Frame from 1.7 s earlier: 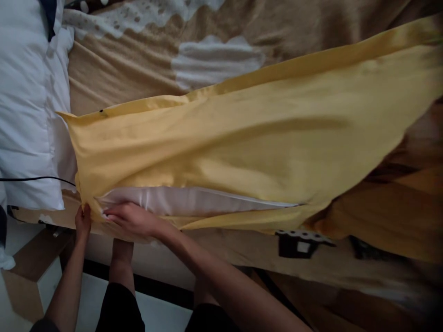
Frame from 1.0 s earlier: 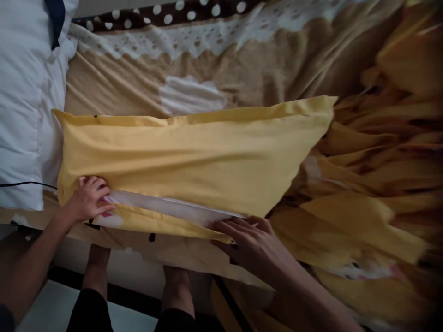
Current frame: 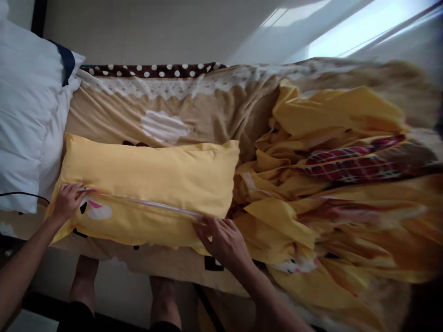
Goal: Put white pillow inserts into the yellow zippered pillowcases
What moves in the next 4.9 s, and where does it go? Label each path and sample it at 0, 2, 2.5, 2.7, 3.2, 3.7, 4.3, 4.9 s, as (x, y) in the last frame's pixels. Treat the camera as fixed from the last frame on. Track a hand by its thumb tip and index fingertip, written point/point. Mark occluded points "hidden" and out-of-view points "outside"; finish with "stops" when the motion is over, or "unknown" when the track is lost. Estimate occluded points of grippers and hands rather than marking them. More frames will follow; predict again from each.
pillow in yellow carrot-print pillowcase: (147, 191) hidden (140, 196) (142, 196) (143, 195) (137, 191) (141, 196) (141, 190)

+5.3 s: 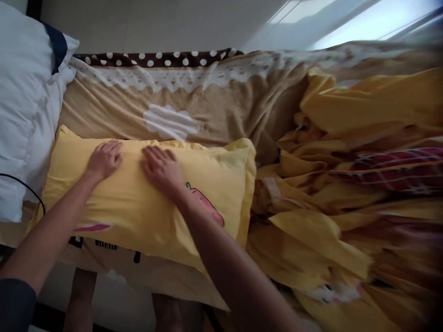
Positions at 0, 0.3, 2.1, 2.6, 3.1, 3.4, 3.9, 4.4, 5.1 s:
pillow in yellow carrot-print pillowcase: (142, 198) (139, 200) (144, 207) (139, 209) (143, 200) (140, 202) stops
left hand: (122, 152)/(124, 143) (73, 149)/(71, 141) (44, 212)/(45, 222) (69, 146)/(67, 152) (59, 138)/(52, 135) (121, 174)/(124, 157) (84, 160)/(76, 149) (75, 164)/(69, 152) (88, 210)/(89, 191)
right hand: (147, 159)/(146, 148) (226, 163)/(230, 156) unknown

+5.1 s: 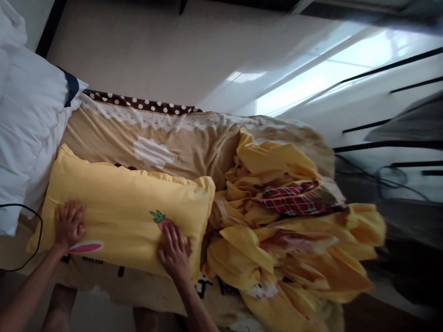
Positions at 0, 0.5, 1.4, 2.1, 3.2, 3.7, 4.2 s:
left hand: (81, 223)/(84, 205) (109, 193)/(119, 181) (86, 164)/(76, 157) (75, 206)/(70, 189) (49, 232)/(49, 227) (48, 233)/(46, 229) (84, 225)/(78, 209)
right hand: (160, 243)/(163, 225) (132, 207)/(131, 189) (182, 188)/(185, 183) (153, 221)/(163, 206) (132, 177)/(135, 176) (181, 196)/(174, 198) (160, 266)/(160, 253)

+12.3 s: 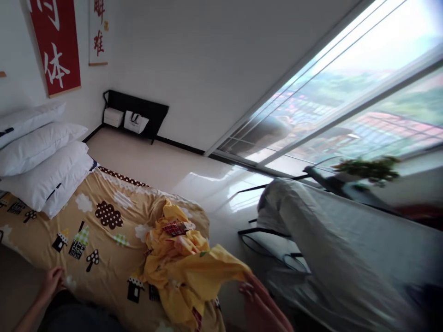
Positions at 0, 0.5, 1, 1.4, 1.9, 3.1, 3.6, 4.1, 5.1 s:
empty yellow rabbit-print pillowcase: (201, 277) (147, 255) (105, 205) (94, 183) (84, 192) (112, 217) (124, 201) (115, 202) (100, 216)
left hand: (61, 272)/(60, 281) (102, 267)/(109, 257) (82, 193)/(82, 198) (66, 165)/(67, 167) (75, 151)/(76, 159) unknown
right hand: (240, 287)/(236, 273) (205, 281)/(195, 249) (151, 223)/(150, 206) (155, 204)/(155, 190) (140, 181)/(137, 179) (177, 194)/(174, 197) (214, 207)/(215, 213) unknown

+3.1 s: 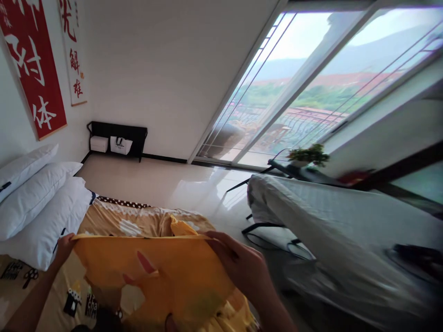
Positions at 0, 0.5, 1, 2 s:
empty yellow rabbit-print pillowcase: (149, 275) (156, 253) (139, 250) (125, 269)
right hand: (206, 238)/(201, 237) (238, 241)/(237, 242) unknown

